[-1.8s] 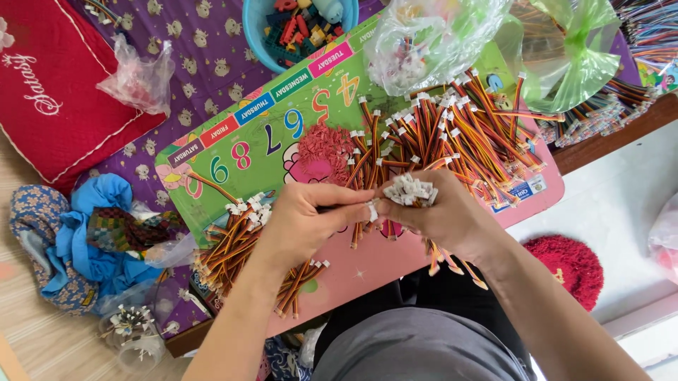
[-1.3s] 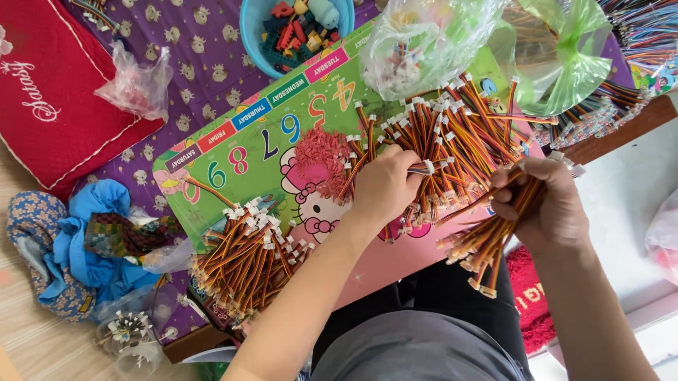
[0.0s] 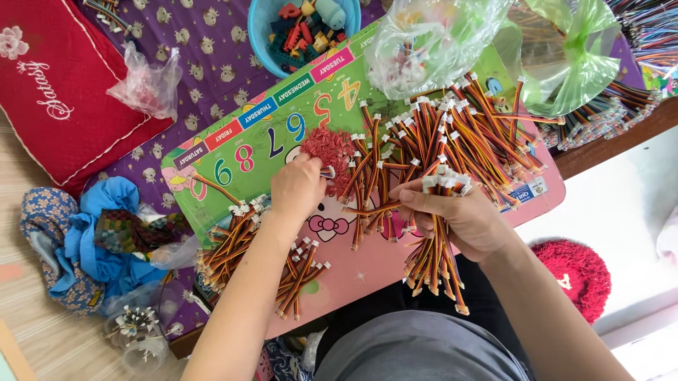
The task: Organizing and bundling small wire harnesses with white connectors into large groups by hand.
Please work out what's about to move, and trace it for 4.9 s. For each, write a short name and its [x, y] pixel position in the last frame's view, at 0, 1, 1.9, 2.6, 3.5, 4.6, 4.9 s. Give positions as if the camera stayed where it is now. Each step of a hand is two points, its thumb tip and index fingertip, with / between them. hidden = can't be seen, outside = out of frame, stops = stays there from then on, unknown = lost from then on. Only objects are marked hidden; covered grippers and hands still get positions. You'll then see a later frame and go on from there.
bundle of orange wire harnesses: [439, 233] [406, 225] [422, 218] [424, 225] [434, 226] [488, 214] [463, 232]
dark cable with wide white connector: [325, 173] [346, 190] [361, 205] [361, 204] [371, 211] [412, 200] [349, 196]
left hand: [318, 182]/[318, 178] [360, 196]/[361, 183] [363, 216]/[370, 198] [360, 205]/[373, 188] [371, 210]/[379, 193] [414, 215]/[417, 214] [352, 208]/[359, 196]
right hand: [402, 196]/[395, 193] [365, 192]/[362, 188] [376, 201]/[373, 185] [378, 196]/[376, 194] [381, 207]/[381, 206] [451, 179]/[450, 171] [421, 210]/[420, 202]

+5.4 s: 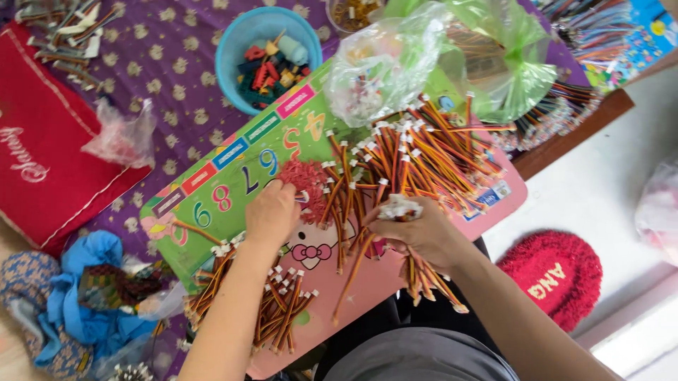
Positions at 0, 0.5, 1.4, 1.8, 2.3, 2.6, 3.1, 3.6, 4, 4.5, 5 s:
bundle of orange wire harnesses: [413, 249] [382, 250] [387, 250] [390, 254] [401, 252] [422, 263] [458, 231] [428, 250] [425, 255] [404, 258] [397, 259]
dark cable with wide white connector: [301, 197] [327, 212] [328, 230] [329, 244] [345, 241] [370, 230] [368, 193] [338, 226] [301, 211] [308, 213] [280, 196]
single orange wire harness: [353, 273] [314, 272] hidden hidden hidden hidden hidden hidden hidden hidden hidden
single orange wire harness: hidden hidden hidden hidden hidden hidden hidden [349, 261] [349, 280] [333, 280] [326, 274]
left hand: [295, 206]/[291, 203] [324, 218]/[331, 204] [328, 238]/[336, 217] [314, 247]/[339, 222] [345, 241]/[349, 223] [383, 239]/[382, 217] [372, 202]/[373, 197] [347, 233]/[350, 226] [296, 223]/[296, 218] [305, 223]/[303, 217] [283, 205]/[283, 199]
right hand: [369, 229]/[368, 221] [337, 215]/[347, 221] [340, 227]/[338, 217] [342, 231]/[343, 229] [353, 236]/[353, 234] [387, 234]/[379, 231] [434, 184]/[432, 187] [383, 237]/[383, 231] [384, 235]/[380, 224] [362, 239]/[360, 233] [354, 237]/[353, 230]

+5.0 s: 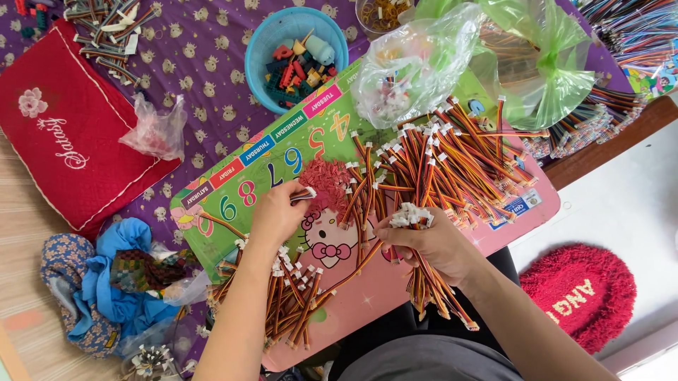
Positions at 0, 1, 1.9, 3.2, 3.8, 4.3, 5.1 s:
bundle of orange wire harnesses: [422, 262] [413, 259] [430, 265] [439, 259] [503, 240] [492, 220] [453, 247]
dark cable with wide white connector: [305, 194] [364, 224] [367, 244] [380, 244] [408, 184] [415, 209] [331, 188]
single orange wire harness: [350, 273] [353, 263] [290, 227] hidden hidden hidden hidden
single orange wire harness: hidden hidden hidden hidden [444, 219] [417, 232] [376, 253]
left hand: [308, 202]/[309, 197] [361, 231]/[370, 220] [365, 245]/[374, 228] [375, 239]/[382, 226] [426, 191]/[412, 189] [406, 208]/[405, 209] [331, 198]/[326, 196]
right hand: [379, 238]/[378, 231] [370, 222]/[372, 220] [379, 234]/[376, 228] [388, 236]/[387, 237] [499, 188]/[494, 194] [479, 160]/[468, 171] [413, 222]/[411, 219]

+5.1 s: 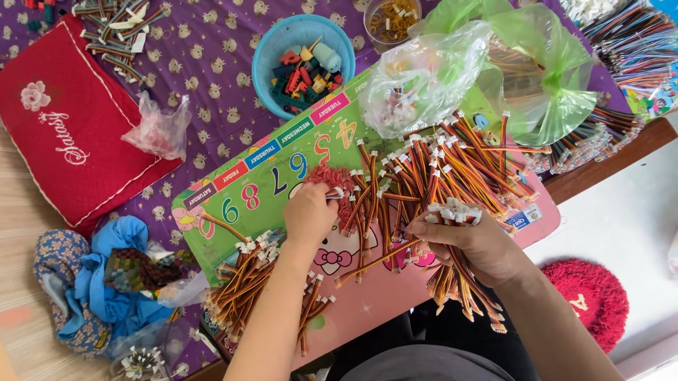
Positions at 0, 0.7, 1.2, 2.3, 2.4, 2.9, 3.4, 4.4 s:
bundle of orange wire harnesses: [456, 257] [410, 242] [407, 261] [411, 279] [410, 280] [424, 277] [521, 249] [471, 244]
dark cable with wide white connector: [334, 194] [338, 196] [352, 239] [350, 272] [346, 269] [370, 249] [413, 204] [336, 206]
single orange wire harness: [378, 260] [341, 222] [279, 213] hidden hidden hidden hidden hidden
single orange wire harness: hidden hidden hidden hidden hidden hidden [480, 224] [397, 250]
left hand: [333, 204]/[328, 202] [338, 213]/[342, 196] [334, 241]/[355, 218] [356, 298]/[370, 248] [345, 269]/[356, 249] [383, 256]/[386, 237] [412, 214]/[410, 219] [347, 216]/[344, 207]
right hand: [416, 231]/[414, 228] [362, 216]/[364, 211] [364, 235]/[370, 238] [367, 265]/[368, 266] [361, 264]/[363, 264] [390, 254]/[385, 253] [541, 198]/[545, 203] [426, 223]/[426, 214]

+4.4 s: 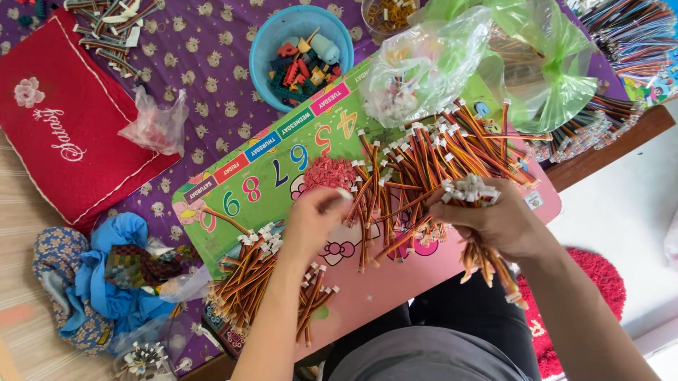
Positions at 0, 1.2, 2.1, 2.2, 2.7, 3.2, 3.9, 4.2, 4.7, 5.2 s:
bundle of orange wire harnesses: [477, 231] [389, 237] [427, 245] [428, 245] [424, 239] [408, 234] [398, 244] [411, 250] [427, 255] [429, 258]
dark cable with wide white connector: [339, 197] [338, 207] [320, 176] [310, 167] [335, 161] [315, 165] [344, 213] [354, 229] [363, 248] [377, 246]
single orange wire harness: [403, 239] hidden [344, 232] [345, 231] [346, 228] [354, 219] hidden hidden hidden hidden
left hand: [351, 206]/[348, 197] [357, 217]/[348, 218] [327, 183]/[325, 181] [322, 174]/[317, 172] [336, 169]/[333, 165] [325, 179]/[326, 166] [345, 221]/[352, 207] [351, 230]/[362, 217] [381, 269]/[381, 219] [378, 245]/[382, 227]
right hand: [431, 211]/[430, 202] [350, 214]/[355, 213] [388, 230]/[386, 222] [389, 230]/[386, 220] [382, 225]/[384, 216] [369, 212]/[370, 208] [357, 224]/[358, 215] [369, 223]/[369, 220] [386, 231]/[386, 233] [384, 242]/[391, 250]

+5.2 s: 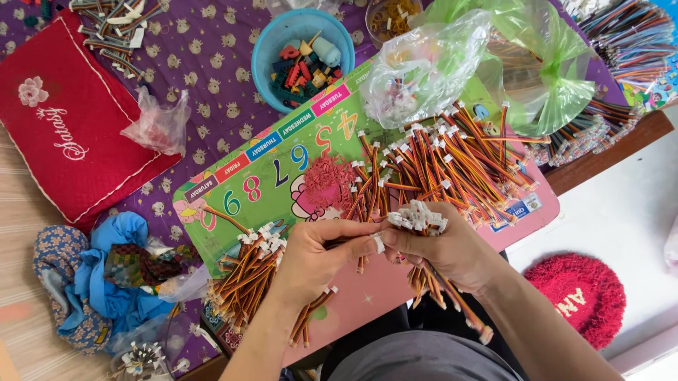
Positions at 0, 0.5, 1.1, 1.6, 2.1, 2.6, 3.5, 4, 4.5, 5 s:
bundle of orange wire harnesses: [426, 256] [428, 288] [431, 283] [437, 260] [425, 258] [414, 251] [421, 254] [437, 248] [437, 249] [472, 233]
dark cable with wide white connector: [375, 243] [325, 165] [359, 145] [338, 221] [334, 216] [364, 241] [370, 246] [371, 243] [381, 245] [373, 181]
single orange wire harness: hidden [391, 313] [371, 286] [356, 267] [353, 265] hidden hidden hidden hidden hidden
left hand: [376, 243]/[379, 225] [337, 170]/[335, 166] [373, 148]/[369, 152] [338, 237]/[345, 227] [323, 222]/[322, 219] [365, 233]/[374, 227] [362, 241]/[379, 230] [368, 250]/[379, 224] [380, 247]/[384, 232] [390, 189]/[379, 195]
right hand: [381, 239]/[388, 247] [393, 254]/[403, 263] [397, 270]/[385, 251] [394, 247]/[395, 239] [382, 239]/[387, 235] [372, 222]/[376, 222] [373, 237]/[377, 229] [389, 235]/[389, 234] [387, 242]/[389, 239] [448, 208]/[456, 208]

